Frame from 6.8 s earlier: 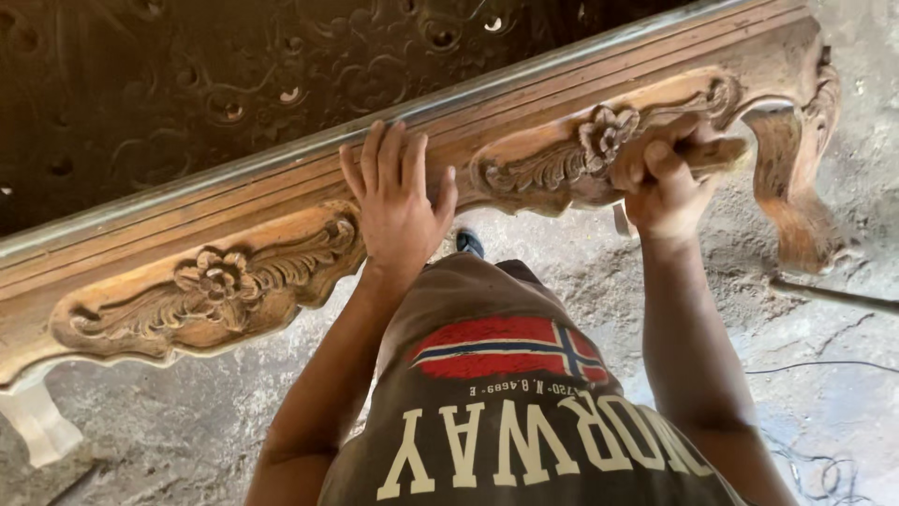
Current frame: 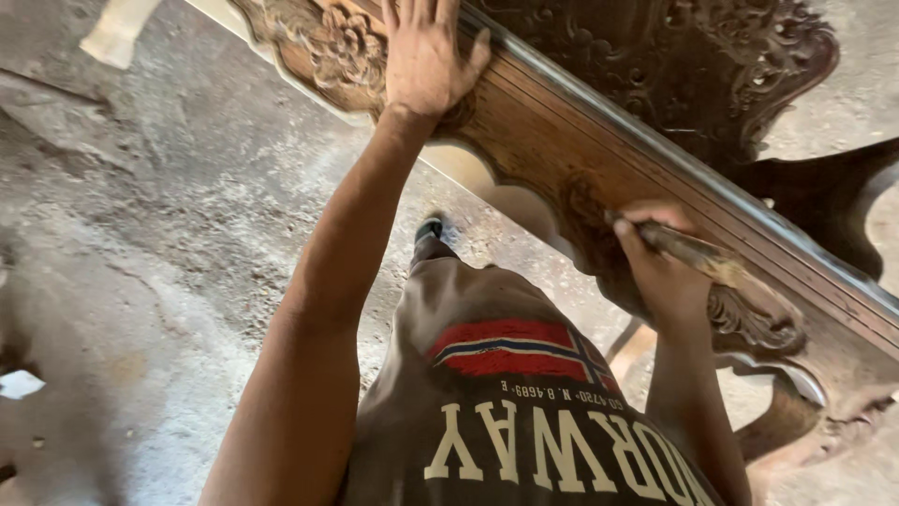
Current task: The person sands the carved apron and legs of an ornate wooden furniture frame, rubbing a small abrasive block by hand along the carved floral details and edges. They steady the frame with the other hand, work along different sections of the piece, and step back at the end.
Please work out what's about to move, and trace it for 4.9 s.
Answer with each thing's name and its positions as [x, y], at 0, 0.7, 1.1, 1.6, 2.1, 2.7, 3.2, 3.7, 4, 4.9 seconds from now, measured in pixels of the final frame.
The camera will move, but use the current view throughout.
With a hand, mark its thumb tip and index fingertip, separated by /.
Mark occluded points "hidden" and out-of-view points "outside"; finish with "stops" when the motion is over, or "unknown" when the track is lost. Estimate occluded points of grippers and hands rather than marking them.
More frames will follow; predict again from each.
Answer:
wooden-handled chisel: [677, 246] [604, 284] [470, 233] [526, 144] [581, 146] [646, 132] [576, 87] [537, 78] [705, 191] [562, 100]
left hand: [485, 35]/outside [437, 117]/[442, 56] [375, 100]/[380, 59] [382, 106]/[390, 67] [385, 108]/[389, 64] [379, 102]/[384, 62] [375, 97]/[379, 57] [380, 103]/[385, 60] [188, 79]/[300, 99] [381, 98]/[378, 53]
right hand: [610, 221]/[621, 217] [570, 236]/[579, 234] [505, 203]/[497, 198] [505, 150]/[507, 147] [549, 130]/[551, 136] [582, 126]/[583, 147] [560, 120]/[573, 130] [529, 110]/[539, 117] [654, 193]/[642, 202] [547, 103]/[549, 105]

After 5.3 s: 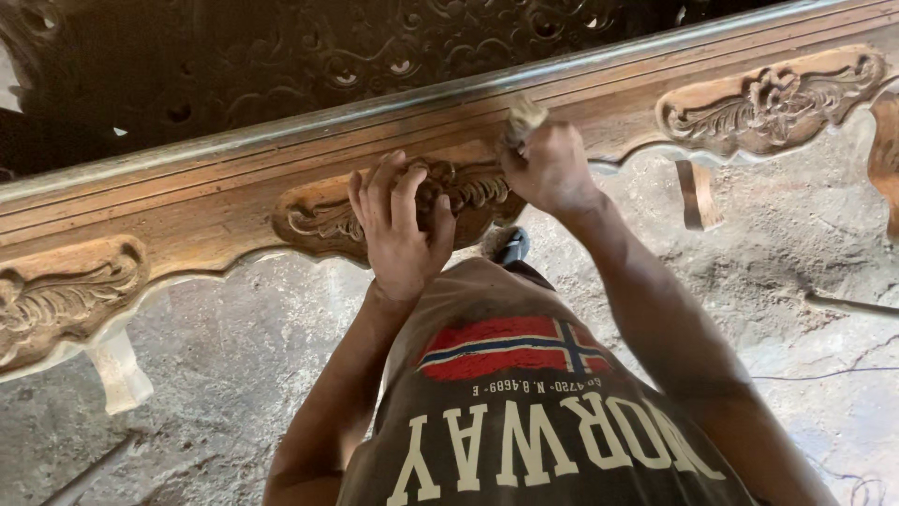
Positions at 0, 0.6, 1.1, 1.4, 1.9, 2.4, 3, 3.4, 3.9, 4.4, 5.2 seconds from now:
wooden-handled chisel: [518, 129] [569, 112] [568, 164] [537, 193] [601, 125] [489, 78] [476, 142] [539, 136] [517, 189] [532, 233] [488, 220]
left hand: [441, 198]/[421, 168] [441, 193]/[421, 167] [442, 188]/[421, 164] [440, 188]/[420, 164] [400, 196]/[368, 171] [292, 159]/[227, 153] [284, 163]/[227, 155] [329, 161]/[274, 132] [377, 207]/[357, 166] stops
right hand: [542, 115]/[550, 95] [559, 137]/[561, 133] [547, 131]/[547, 144] [522, 176]/[524, 179] [553, 138]/[549, 133] [462, 97]/[474, 73] [462, 155]/[475, 152] [505, 162]/[514, 169] [508, 210]/[512, 226] [502, 212]/[503, 227] [466, 219]/[467, 232]

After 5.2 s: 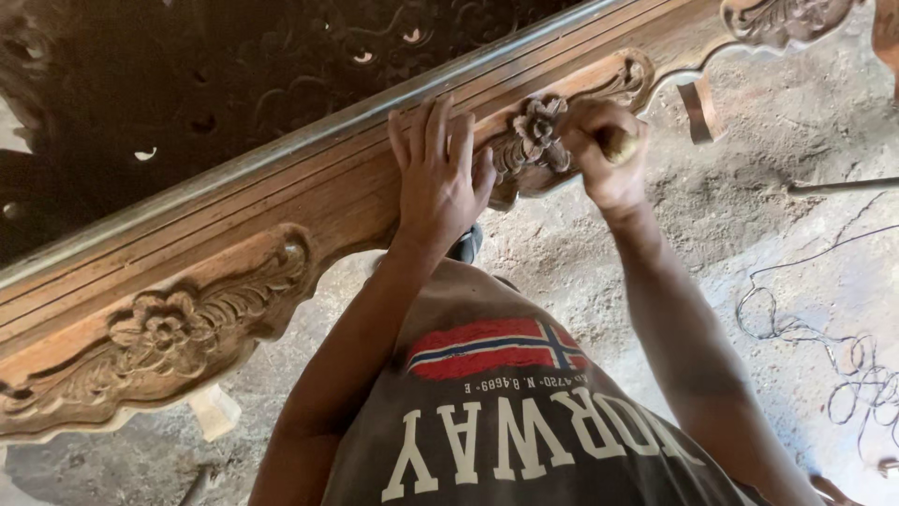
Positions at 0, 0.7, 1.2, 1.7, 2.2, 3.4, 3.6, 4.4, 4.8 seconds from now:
wooden-handled chisel: [604, 138] [606, 140] [612, 160] [628, 128] [647, 137] [496, 280] [462, 295] [330, 179] [322, 199]
left hand: [486, 152]/[464, 118] [490, 153]/[469, 118] [492, 156]/[469, 120] [487, 152]/[462, 119] [482, 161]/[461, 123] [458, 294]/[451, 279] [420, 311]/[411, 303] [161, 151]/[117, 142] [164, 150]/[137, 170]
right hand: [579, 142]/[584, 154] [579, 128]/[586, 132] [586, 142]/[593, 145] [593, 114]/[599, 119] [637, 141]/[638, 149] [461, 315]/[445, 287] [430, 323]/[417, 302] [304, 209]/[306, 197] [303, 221]/[312, 213]

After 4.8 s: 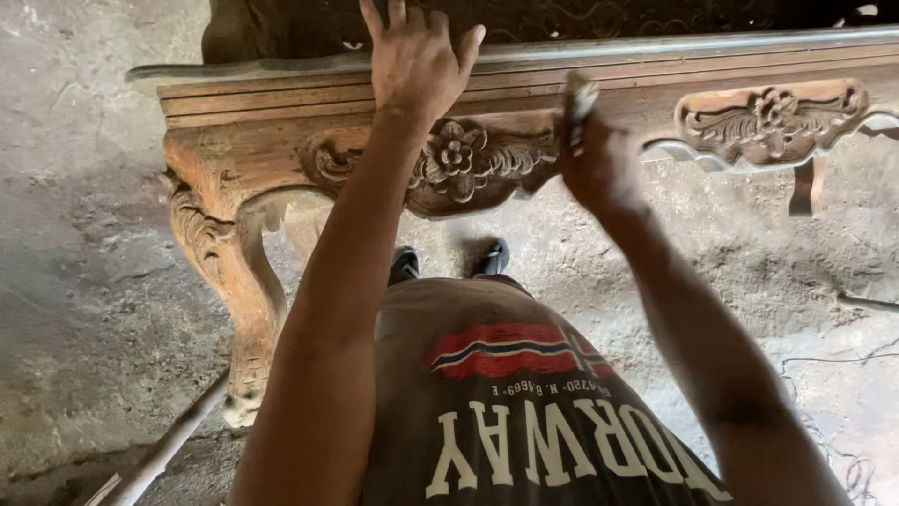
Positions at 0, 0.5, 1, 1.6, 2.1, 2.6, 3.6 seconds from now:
wooden-handled chisel: [577, 112] [590, 135] [624, 137] [595, 151] [613, 133] [576, 142] [605, 131]
left hand: [479, 25]/[428, 39] [481, 23]/[431, 14] [484, 20]/[432, 11] [468, 22]/[418, 28] [454, 28]/[405, 30] [451, 25]/[404, 38] [455, 27]/[414, 24]
right hand: [554, 125]/[554, 124] [549, 149]/[548, 126] [552, 143]/[558, 143] [559, 157]/[566, 168] [562, 155]/[567, 165] [553, 153]/[567, 162] [557, 150]/[572, 159]

